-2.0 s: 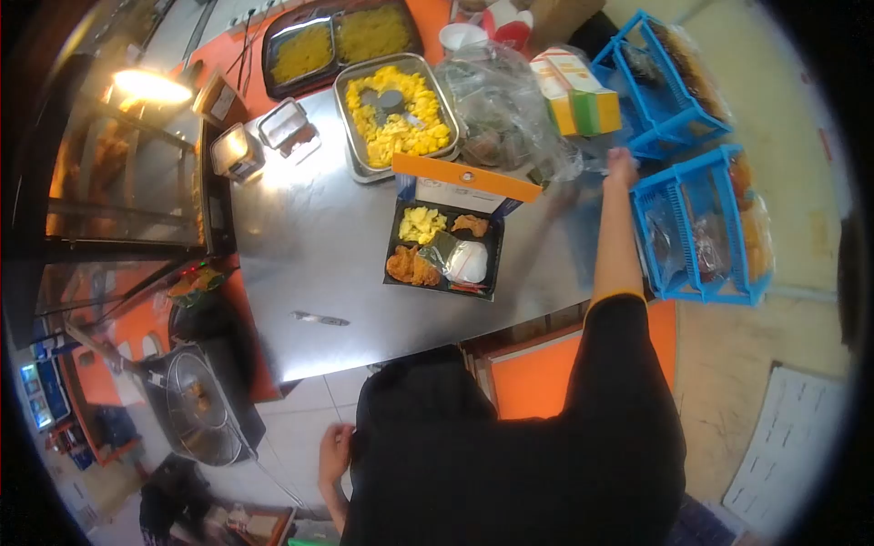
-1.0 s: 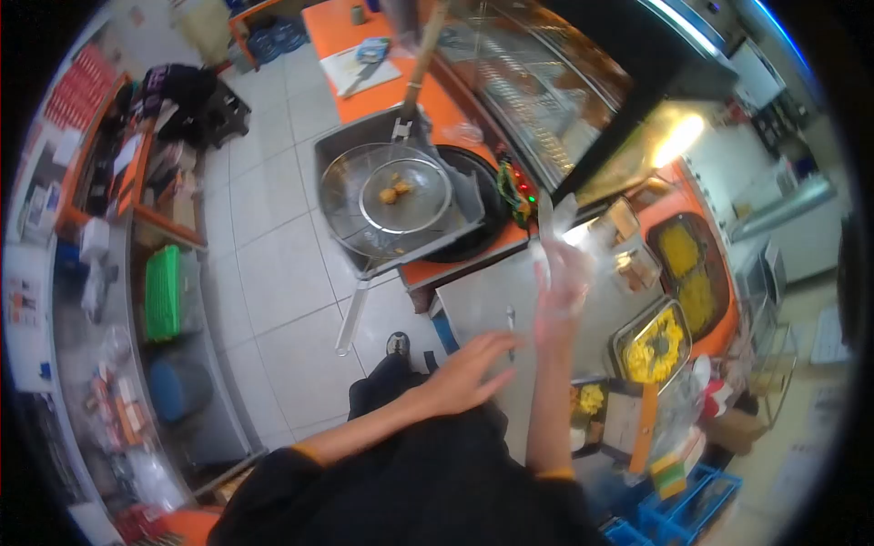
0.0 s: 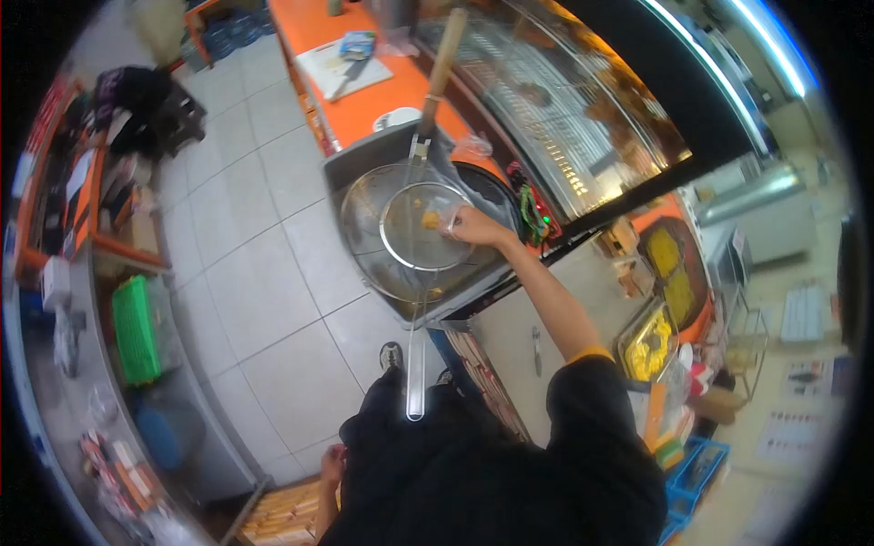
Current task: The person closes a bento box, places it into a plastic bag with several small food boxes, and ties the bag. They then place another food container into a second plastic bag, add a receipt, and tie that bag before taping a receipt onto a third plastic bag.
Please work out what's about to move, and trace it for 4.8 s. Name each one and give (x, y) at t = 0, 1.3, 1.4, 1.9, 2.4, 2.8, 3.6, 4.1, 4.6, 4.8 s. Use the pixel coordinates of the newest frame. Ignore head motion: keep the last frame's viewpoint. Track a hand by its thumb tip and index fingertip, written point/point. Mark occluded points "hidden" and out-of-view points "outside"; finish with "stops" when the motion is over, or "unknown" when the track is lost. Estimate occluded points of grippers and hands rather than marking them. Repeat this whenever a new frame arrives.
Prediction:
orange Mang Katsu bento box: (651, 414) (651, 414) (651, 414) (651, 414) (651, 414) (635, 425) (613, 427) (614, 428) (626, 425) (627, 422)
fried food pieces: (433, 220) hidden hidden (610, 440) stops
left hand: (343, 446)/(347, 446) (413, 384)/(408, 383) (414, 384)/(409, 383) (530, 397)/(525, 382) (616, 334)/(625, 321) (652, 399)/(667, 370) (596, 395)/(606, 398) (604, 398)/(601, 394) (655, 376)/(638, 372) (659, 375)/(638, 370)
right hand: (441, 228)/(445, 226) (607, 437)/(605, 445) (607, 437)/(605, 444) (642, 448)/(636, 450) (630, 446)/(636, 447) (644, 432)/(659, 436) (588, 460)/(600, 449) (601, 449)/(602, 446) (652, 446)/(641, 443) (647, 445)/(637, 442)

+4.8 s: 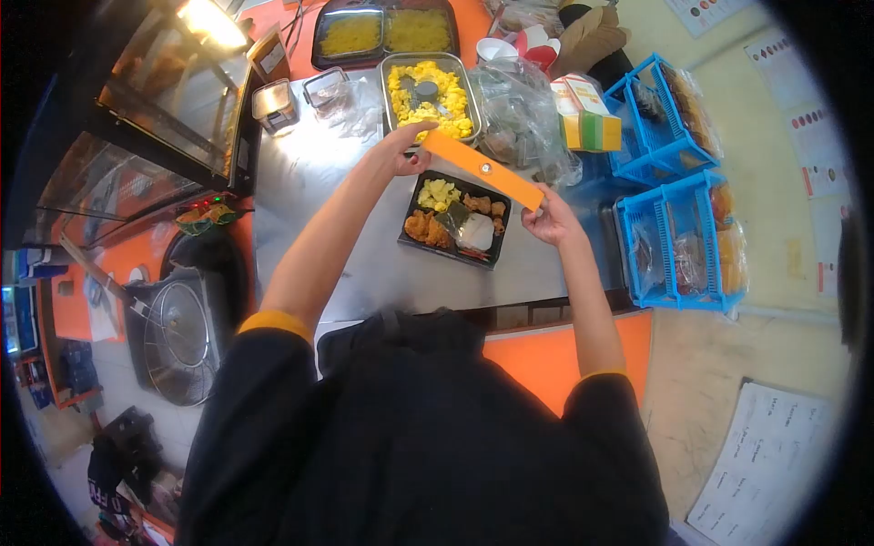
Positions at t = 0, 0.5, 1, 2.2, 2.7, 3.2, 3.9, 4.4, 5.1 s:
orange Mang Katsu bento box: (459, 202) (456, 237) (452, 240) (450, 242) (451, 244) (456, 241) (405, 299) (346, 455) outside
left hand: (431, 120)/(418, 143) (418, 233)/(396, 212) (413, 237)/(402, 244) (424, 240)/(415, 198) (434, 229)/(416, 186) (437, 227)/(404, 190) (359, 322)/(334, 313) (344, 522)/(334, 512) outside
right hand: (534, 176)/(524, 186) (487, 263)/(494, 264) (491, 268)/(486, 266) (481, 247)/(511, 235) (493, 228)/(510, 220) (498, 232)/(499, 226) (421, 281)/(428, 254) (353, 451)/(348, 433) outside

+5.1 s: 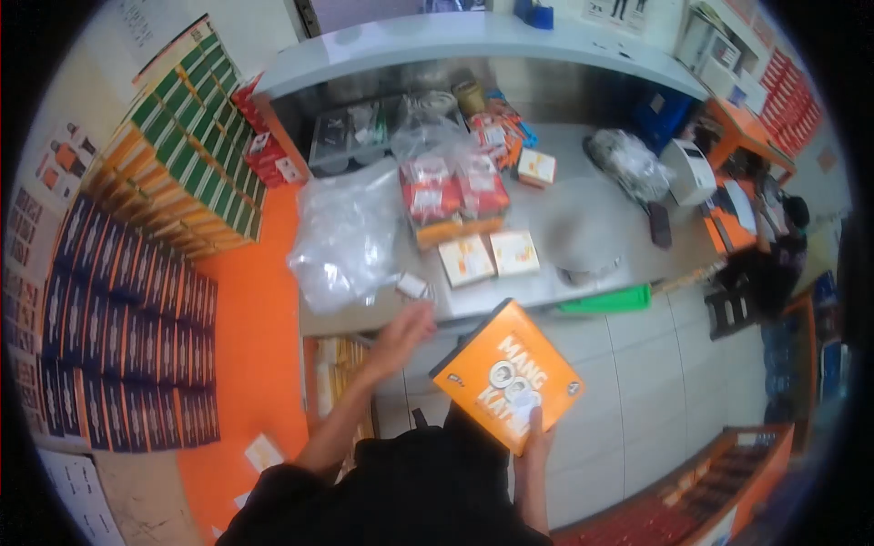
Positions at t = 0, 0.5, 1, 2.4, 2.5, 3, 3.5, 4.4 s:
orange Mang Katsu bento box: (508, 375) (556, 139) (459, 102) (475, 182) (466, 190) (440, 184) (463, 195) (458, 183)
clear plastic bag with red boxes: (451, 184) (444, 168) (432, 169) (424, 162) (423, 155) (456, 186) (470, 177) (451, 177)
left hand: (425, 312)/(431, 305) (401, 152)/(396, 153) (395, 122)/(383, 106) (388, 160)/(367, 173) (396, 148)/(374, 161) (457, 161)/(454, 148) (478, 162)/(465, 133) (411, 125)/(408, 115)
right hand: (535, 405)/(544, 397) (584, 143)/(595, 147) (490, 100)/(504, 102) (490, 164)/(509, 147) (489, 172)/(508, 155) (465, 167)/(474, 164) (523, 186)/(513, 184) (466, 161)/(465, 143)

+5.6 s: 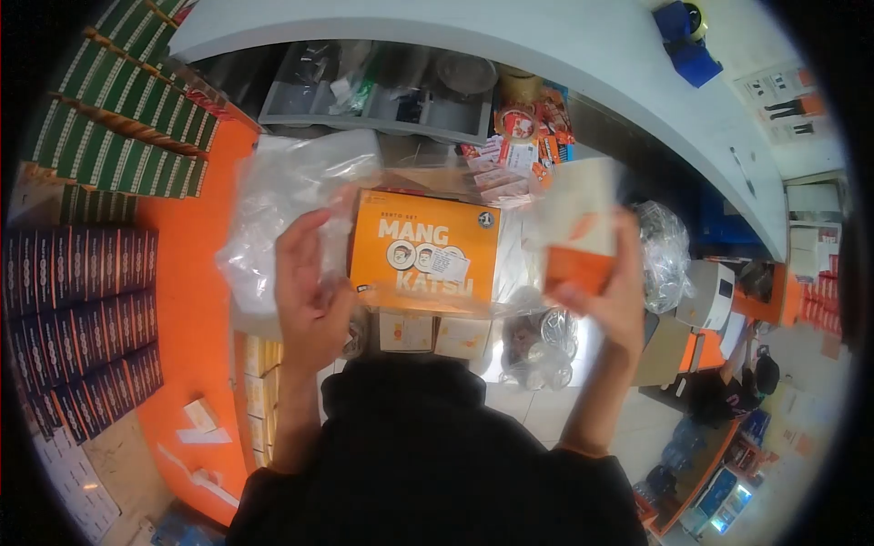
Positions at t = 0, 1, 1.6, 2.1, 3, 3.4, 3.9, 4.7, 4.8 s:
clear plastic bag with red boxes: (426, 246) (439, 241) (448, 233) (447, 235) (441, 255) (434, 253) (446, 232) (429, 252) (429, 250)
small white and orange food box: (580, 229) (473, 226) stops
small white and orange food box: (463, 337) (456, 338) (375, 231) (385, 231) stops
small white and orange food box: (406, 332) (406, 332) (406, 332) (393, 322) (433, 343) (455, 300) (450, 280) (453, 309) (453, 309)
left hand: (338, 281)/(312, 211) (301, 312)/(288, 239) (308, 302)/(276, 212) (254, 368)/(231, 345) (324, 321)/(317, 288) (325, 355)/(331, 311) (446, 330)/(461, 291) (307, 332)/(312, 293) (303, 346)/(294, 284)
right hand: (554, 285)/(592, 233) (462, 354)/(466, 323) (384, 273)/(379, 220) (399, 350)/(396, 307) (394, 366)/(444, 325) (423, 305)/(485, 294) (476, 292)/(505, 259) (520, 368)/(520, 368) (501, 353)/(511, 357)

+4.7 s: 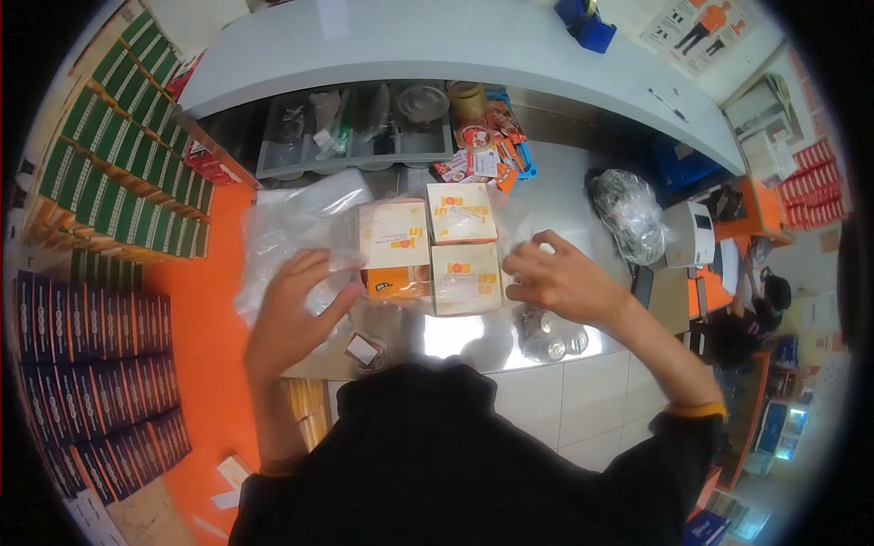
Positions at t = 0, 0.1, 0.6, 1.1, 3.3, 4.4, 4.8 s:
clear plastic bag with red boxes: (429, 254) (428, 253) (422, 254) (425, 266) (453, 252) (418, 265) (413, 266)
small white and orange food box: (466, 277) (466, 277) (466, 277) (466, 277) (466, 277) (450, 279) (459, 378)
left hand: (348, 287)/(348, 258) (344, 311)/(330, 259) (402, 225)/(413, 217) (441, 246)/(452, 215) (397, 219)/(386, 200) (342, 272)/(325, 226) (329, 292)/(318, 251)
right hand: (530, 292)/(530, 292) (509, 277)/(518, 275) (406, 261)/(424, 220) (416, 266)/(413, 251) (483, 242)/(485, 227) (447, 316)/(447, 239) (472, 417)/(443, 346)

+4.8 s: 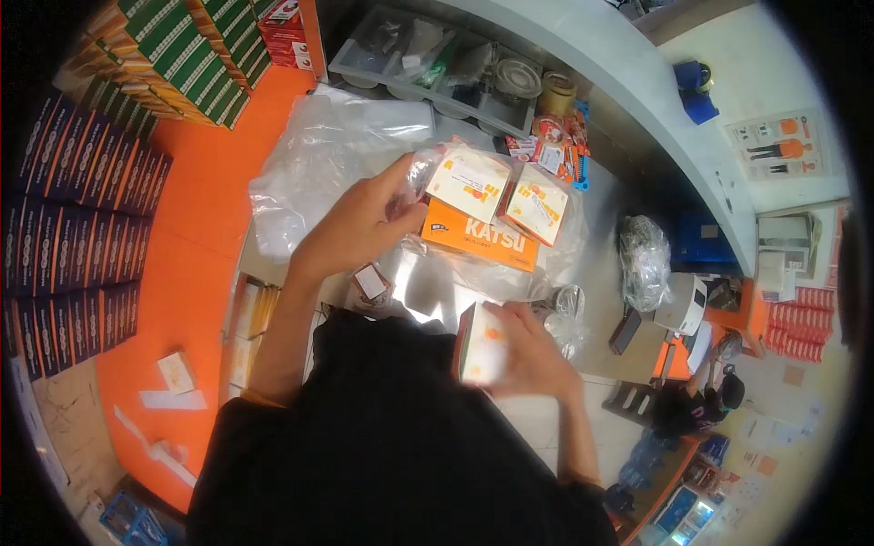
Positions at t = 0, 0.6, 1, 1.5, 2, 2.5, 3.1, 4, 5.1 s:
orange Mang Katsu bento box: (481, 225) (481, 225) (481, 225) (481, 225) (481, 225) (460, 227) (472, 242) (451, 254) (477, 234)
clear plastic bag with red boxes: (489, 218) (504, 216) (504, 216) (504, 216) (497, 211) (480, 214) (491, 225) (495, 195) (483, 183)
small white and orange food box: (535, 203) (539, 200) (605, 218) (579, 262) (587, 267) stops
small white and orange food box: (468, 180) (476, 178) (535, 207) (600, 225) (574, 222) stops
small white and orange food box: (482, 344) (473, 311) (473, 311) (473, 311) (473, 311) (473, 311) (473, 311) (473, 311) hidden
left hand: (421, 205)/(421, 159) (468, 216)/(506, 178) (518, 236)/(568, 174) (586, 236)/(615, 209) (505, 193)/(506, 204) (487, 201)/(460, 193) (496, 220)/(483, 194) (467, 239)/(453, 166) (521, 149)/(503, 132)
right hand: (491, 386)/(491, 307) (522, 233)/(535, 205) (611, 257)/(646, 203) (568, 276)/(591, 258) (523, 245)/(524, 231) (524, 221)/(536, 227) (548, 226)/(565, 237) (564, 203)/(559, 201) (577, 281)/(576, 256)

